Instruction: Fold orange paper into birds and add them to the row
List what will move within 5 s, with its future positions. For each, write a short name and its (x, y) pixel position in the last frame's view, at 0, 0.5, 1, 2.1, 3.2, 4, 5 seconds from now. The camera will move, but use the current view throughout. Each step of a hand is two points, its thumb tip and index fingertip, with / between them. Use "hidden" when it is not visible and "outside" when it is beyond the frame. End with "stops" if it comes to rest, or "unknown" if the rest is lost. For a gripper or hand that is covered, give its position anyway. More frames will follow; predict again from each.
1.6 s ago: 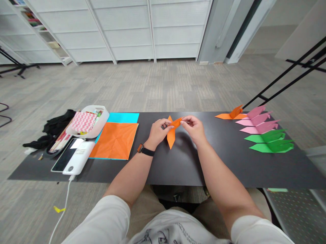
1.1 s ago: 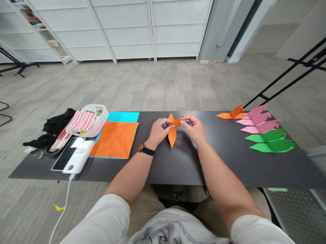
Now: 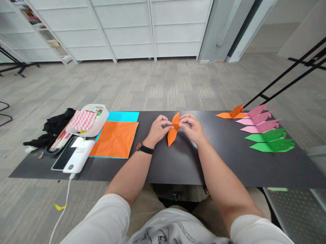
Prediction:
orange paper bird: (174, 127) (174, 127) (174, 128) (175, 126) (176, 128) (178, 129) (238, 120)
left hand: (173, 127)/(172, 126) (172, 126)/(171, 126) (173, 126)/(171, 127) (173, 125)/(171, 124) (175, 134)/(177, 124) (174, 131)/(174, 119) (172, 126)/(173, 124)
right hand: (179, 124)/(179, 125) (179, 124)/(178, 123) (179, 124)/(178, 122) (177, 125)/(177, 125) (179, 131)/(179, 131) (181, 130)/(181, 130) (242, 124)/(241, 125)

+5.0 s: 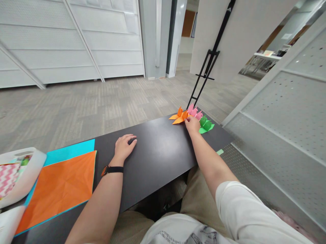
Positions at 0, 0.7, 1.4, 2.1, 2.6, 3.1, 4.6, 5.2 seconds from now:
orange paper sheet: (62, 186) (62, 186) (62, 186) (62, 186) (62, 186) (62, 186) (85, 130) (140, 146)
left hand: (135, 140)/(136, 138) (135, 140)/(136, 139) (135, 140)/(136, 139) (135, 140)/(136, 139) (135, 140)/(137, 139) (138, 144)/(137, 139) (101, 147)/(107, 143) (136, 162)/(141, 162)
right hand: (186, 120)/(186, 121) (184, 121)/(185, 121) (184, 121)/(185, 120) (180, 131)/(179, 130) (152, 144)/(153, 135) (153, 143)/(154, 134) (155, 141)/(155, 135) (167, 130)/(160, 136)

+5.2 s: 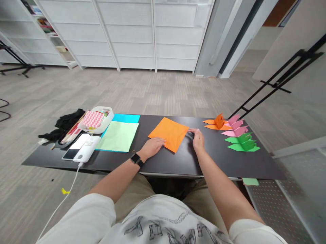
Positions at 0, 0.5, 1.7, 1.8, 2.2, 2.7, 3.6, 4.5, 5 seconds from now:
orange paper sheet: (170, 134) (169, 133) (172, 140) (172, 140) (173, 140) (173, 140) (174, 141) (172, 140) (171, 140)
left hand: (162, 145)/(165, 146) (162, 144)/(166, 145) (168, 143)/(169, 134) (168, 142)/(169, 134) (168, 143)/(169, 135) (178, 138)/(177, 130) (174, 141)/(174, 130) (176, 152)/(174, 136) (165, 143)/(163, 131)
right hand: (198, 130)/(189, 133) (185, 133)/(186, 131) (168, 138)/(167, 130) (168, 139)/(168, 131) (180, 135)/(182, 127) (178, 139)/(178, 130) (177, 139)/(178, 130) (187, 148)/(185, 138) (184, 151)/(182, 141)

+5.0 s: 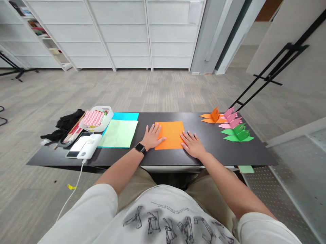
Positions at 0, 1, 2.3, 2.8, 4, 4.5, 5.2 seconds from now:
left hand: (164, 138)/(162, 127) (160, 145)/(161, 146) (155, 140)/(160, 140) (158, 139)/(156, 142) (159, 138)/(162, 130) (170, 139)/(171, 131) unknown
right hand: (183, 144)/(180, 135) (184, 145)/(183, 134) (188, 143)/(183, 140) (187, 141)/(186, 141) (184, 138)/(186, 131) stops

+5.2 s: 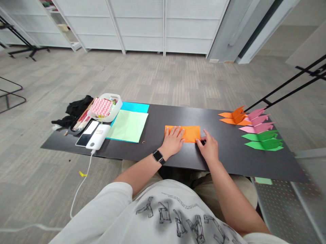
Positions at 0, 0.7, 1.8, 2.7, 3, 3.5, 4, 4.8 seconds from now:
orange paper sheet: (184, 134) (183, 133) (183, 132) (183, 133) (181, 133) (181, 132) (182, 131) (182, 126)
right hand: (198, 139)/(203, 130) (198, 139)/(202, 131) (194, 140)/(204, 132) (191, 140)/(190, 132) (191, 140)/(191, 132) (191, 139)/(191, 131) (197, 142)/(192, 133) (195, 139)/(191, 136)

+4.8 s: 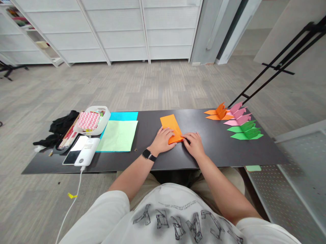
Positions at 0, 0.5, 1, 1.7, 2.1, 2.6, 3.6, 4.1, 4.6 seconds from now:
orange paper sheet: (172, 128) (175, 128) (177, 134) (175, 132) (173, 135) (167, 131) (170, 134) stops
left hand: (176, 144)/(175, 137) (176, 140)/(177, 140) (169, 143)/(172, 138) (168, 140)/(169, 141) (177, 149)/(174, 144) (163, 127)/(160, 132) (162, 132)/(161, 134) (162, 133)/(161, 129) (165, 138)/(164, 131)
right hand: (185, 140)/(181, 137) (185, 141)/(182, 132) (186, 141)/(182, 138) (185, 141)/(181, 138) (181, 136)/(178, 131) (173, 128)/(169, 125) stops

